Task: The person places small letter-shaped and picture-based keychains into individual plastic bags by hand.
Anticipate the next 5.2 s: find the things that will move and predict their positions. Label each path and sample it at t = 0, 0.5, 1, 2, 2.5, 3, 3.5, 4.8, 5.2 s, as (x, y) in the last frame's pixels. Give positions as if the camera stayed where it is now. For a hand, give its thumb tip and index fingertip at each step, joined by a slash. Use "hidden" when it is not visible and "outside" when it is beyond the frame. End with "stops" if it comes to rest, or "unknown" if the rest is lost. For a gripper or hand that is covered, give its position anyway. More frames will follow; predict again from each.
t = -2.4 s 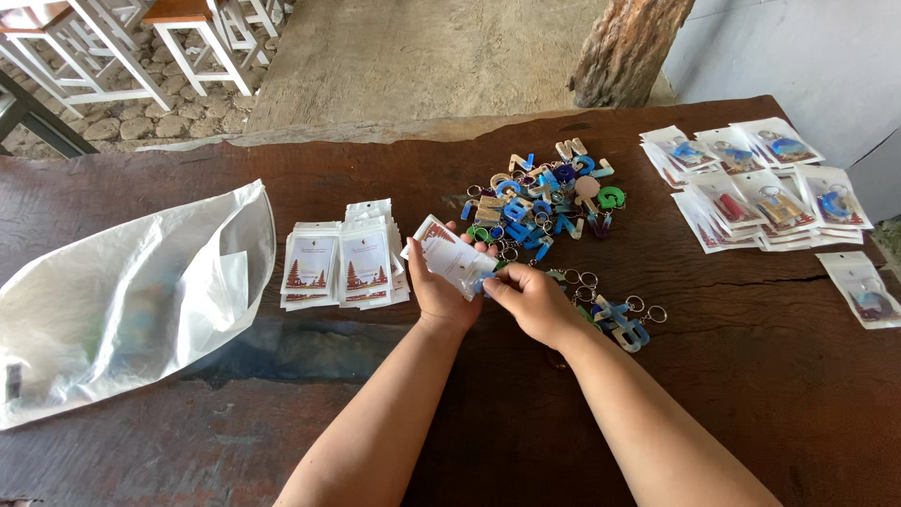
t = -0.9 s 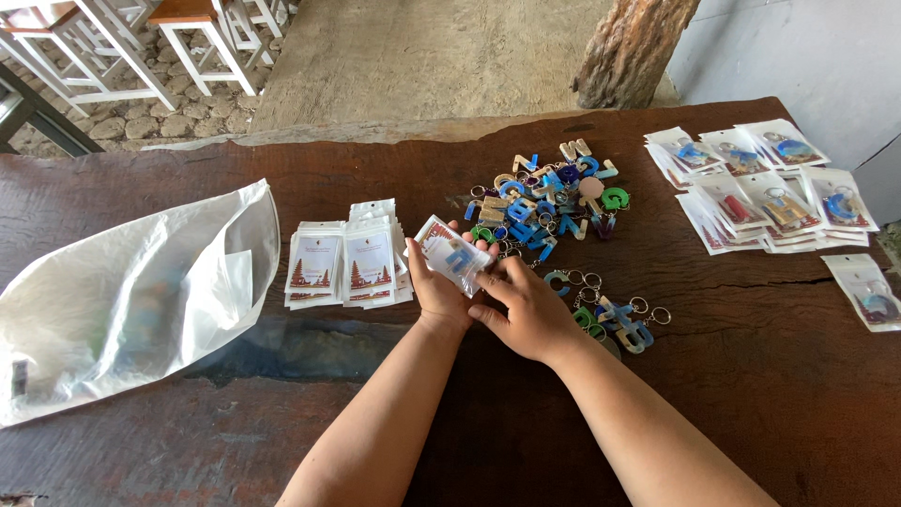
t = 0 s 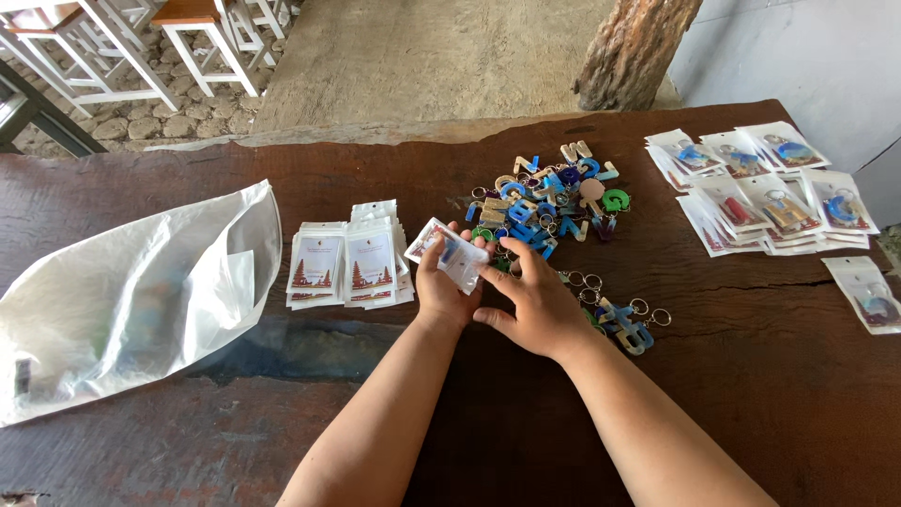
small plastic bag with printed card: (448, 255) (476, 258) (464, 254) (528, 243) (512, 273) (509, 280) (511, 285) (514, 281) (513, 266)
pale blue letter keychain: (448, 251) (468, 248) (450, 244) (519, 252) (512, 287) (510, 294) (511, 299) (512, 295) (515, 282)
left hand: (443, 240)/(456, 222) (482, 246)/(498, 230) (460, 242)/(476, 223) (477, 247)/(494, 242) (509, 256)/(505, 254) (512, 258)/(508, 258) (516, 257)/(510, 262) (509, 256)/(505, 261) (507, 242)/(504, 260)
right hand: (477, 314)/(477, 265) (467, 325)/(480, 261) (474, 303)/(481, 255) (556, 235)/(568, 223) (517, 251)/(523, 254) (519, 256)/(524, 268) (513, 257)/(515, 266) (511, 254)/(512, 265) (519, 251)/(521, 265)

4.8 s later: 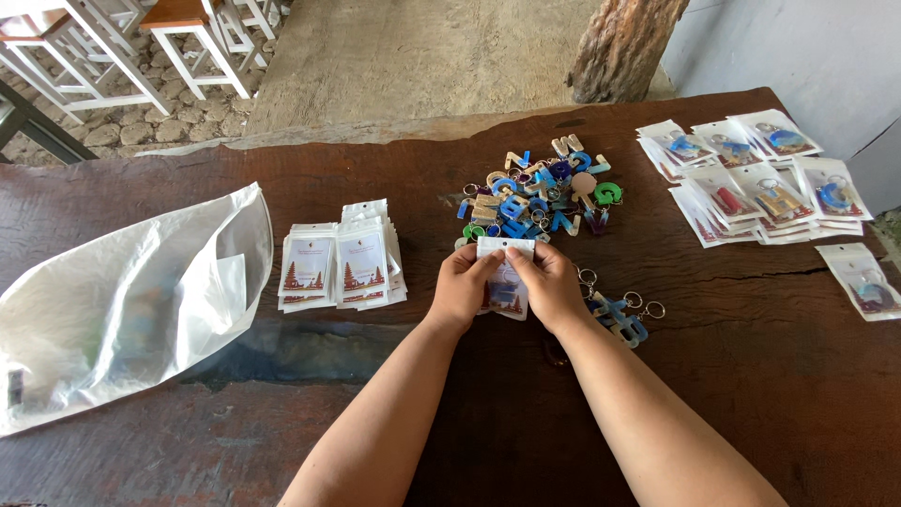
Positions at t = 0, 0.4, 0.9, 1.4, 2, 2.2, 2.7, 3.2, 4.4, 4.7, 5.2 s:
small plastic bag with printed card: (505, 277) (503, 262) (507, 259) (528, 248) (499, 241) (503, 232) (547, 212) (812, 217) (872, 274) (864, 277) (864, 277)
pale blue letter keychain: (504, 292) (506, 279) (508, 274) (529, 262) (507, 259) (512, 253) (565, 228) (827, 240) (882, 287) (879, 286) (871, 285)
left hand: (500, 253)/(497, 258) (497, 239)/(495, 257) (483, 243)/(491, 269) (533, 275)/(517, 292) (498, 238)/(503, 256) (482, 246)/(493, 256) (492, 260)/(516, 241) (504, 260)/(528, 260) (519, 268)/(539, 273) (529, 280)/(537, 273) (475, 247)/(476, 236)
right hand: (501, 251)/(503, 262) (509, 248)/(512, 262) (520, 243)/(518, 255) (551, 232)/(544, 242) (522, 245)/(538, 237) (491, 266)/(520, 258) (540, 249)/(561, 236) (783, 254)/(819, 237) (859, 293)/(879, 278) (777, 262)/(795, 255) (503, 262)/(506, 258)

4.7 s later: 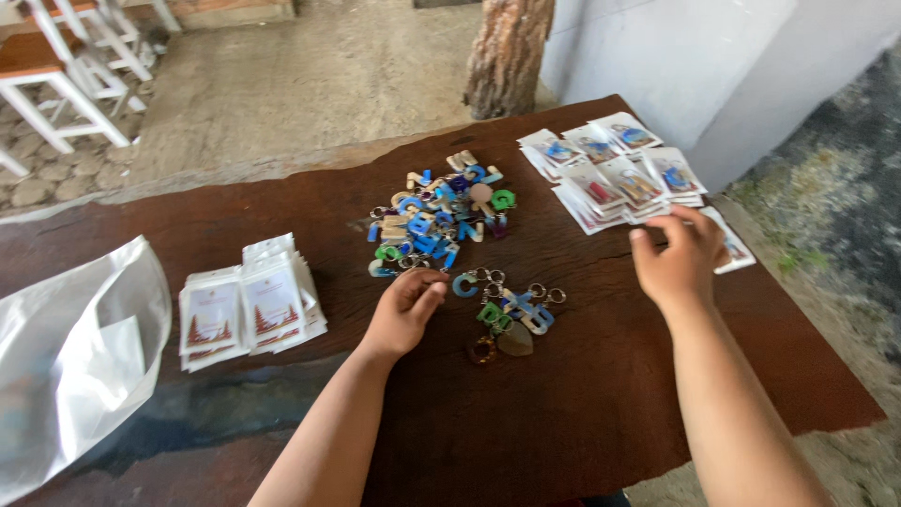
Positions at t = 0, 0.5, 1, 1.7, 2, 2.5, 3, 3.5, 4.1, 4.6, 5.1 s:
small plastic bag with printed card: (273, 303) (273, 303) (273, 303) (273, 303) (283, 290) (289, 248) (404, 245) (394, 236) (379, 243) stops
left hand: (440, 287)/(447, 280) (385, 265)/(385, 255) (271, 285)/(253, 267) (292, 275)/(274, 265) (292, 275)/(277, 264) (292, 245)/(289, 237) (389, 265)/(386, 260) (391, 259)/(385, 262) (400, 265)/(389, 268) (391, 267)/(384, 270) (392, 274)/(383, 283)
right hand: (640, 237)/(652, 229) (414, 275)/(416, 271) (390, 309)/(390, 307) (392, 302)/(394, 298) (393, 302)/(395, 298) (393, 281)/(399, 273) (445, 240)/(460, 224) (408, 270)/(419, 262) (403, 270)/(408, 267) stops

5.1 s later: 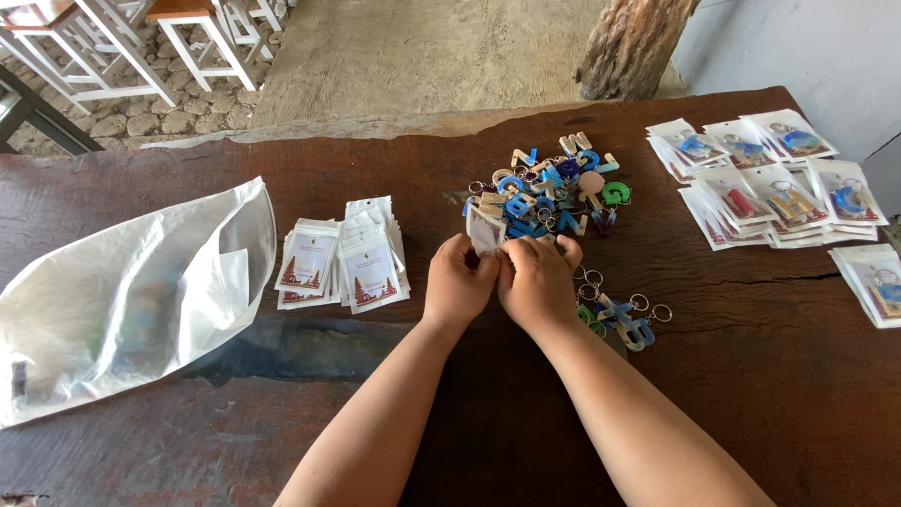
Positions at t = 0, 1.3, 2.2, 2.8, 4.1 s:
small plastic bag with printed card: (484, 231) (472, 229) (452, 246) (441, 244) (452, 242)
left hand: (486, 257)/(475, 264) (485, 257)/(475, 264) (440, 228)/(469, 229) (421, 222)/(449, 221) (425, 221)/(475, 218)
right hand: (501, 255)/(503, 254) (493, 257)/(496, 247) (483, 265)/(486, 268) (471, 273)/(479, 267) (485, 272)/(470, 263)

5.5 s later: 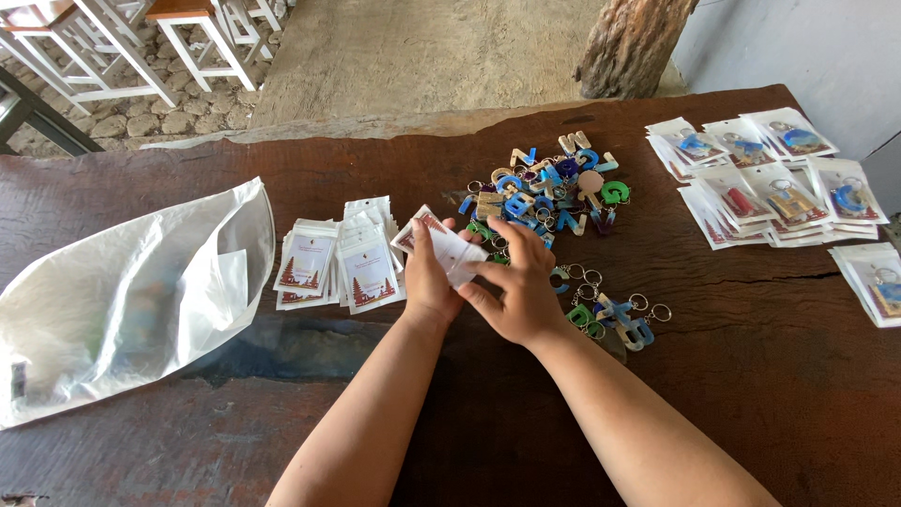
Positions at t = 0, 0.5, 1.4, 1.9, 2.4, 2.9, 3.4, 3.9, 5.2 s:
small plastic bag with printed card: (441, 246) (500, 259) (489, 273) (489, 274) (489, 278) (491, 280) (490, 280) (493, 284) (492, 288)
bright blue letter keychain: (569, 221) (569, 221) (569, 221) (566, 225) (563, 222) (566, 212) (567, 207) (523, 228) (506, 259)
left hand: (416, 222)/(451, 220) (384, 234)/(451, 221) (475, 227)/(512, 259) (463, 226)/(516, 258) (474, 237)/(520, 263) (476, 237)/(522, 268) (478, 241)/(522, 270) (481, 240)/(522, 273) (483, 240)/(526, 278)
right hand: (462, 288)/(470, 274) (537, 237)/(535, 249) (588, 212)/(587, 211) (566, 239)/(580, 241) (564, 234)/(575, 233) (569, 219)/(576, 220) (581, 213)/(570, 219) (542, 237)/(531, 244) (518, 259)/(525, 267)

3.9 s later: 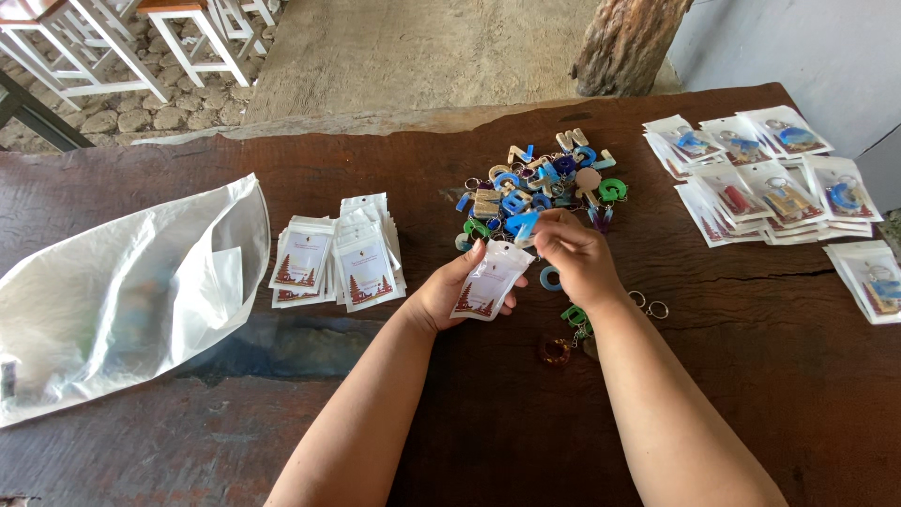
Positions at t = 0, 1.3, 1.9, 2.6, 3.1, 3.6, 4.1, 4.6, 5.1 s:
small plastic bag with printed card: (491, 282) (490, 286) (492, 289) (493, 303) stops
bright blue letter keychain: (522, 225) (506, 257) (512, 254) (515, 270) (514, 265) (511, 275) (512, 277) (511, 280) (500, 278)
left hand: (480, 238)/(520, 271) (482, 238)/(524, 276) (486, 234)/(529, 282) (496, 251)/(533, 290) (498, 248)/(535, 289) (500, 252)/(532, 289) (500, 251)/(535, 290) (502, 255)/(533, 288) (496, 247)/(531, 283)
right hand: (541, 235)/(529, 241) (517, 256)/(524, 265) (513, 256)/(520, 244) (522, 262)/(529, 259) (521, 259)/(521, 255) (519, 257)/(518, 264) (518, 266)/(513, 261) (521, 266)/(514, 262) (520, 269)/(509, 268)

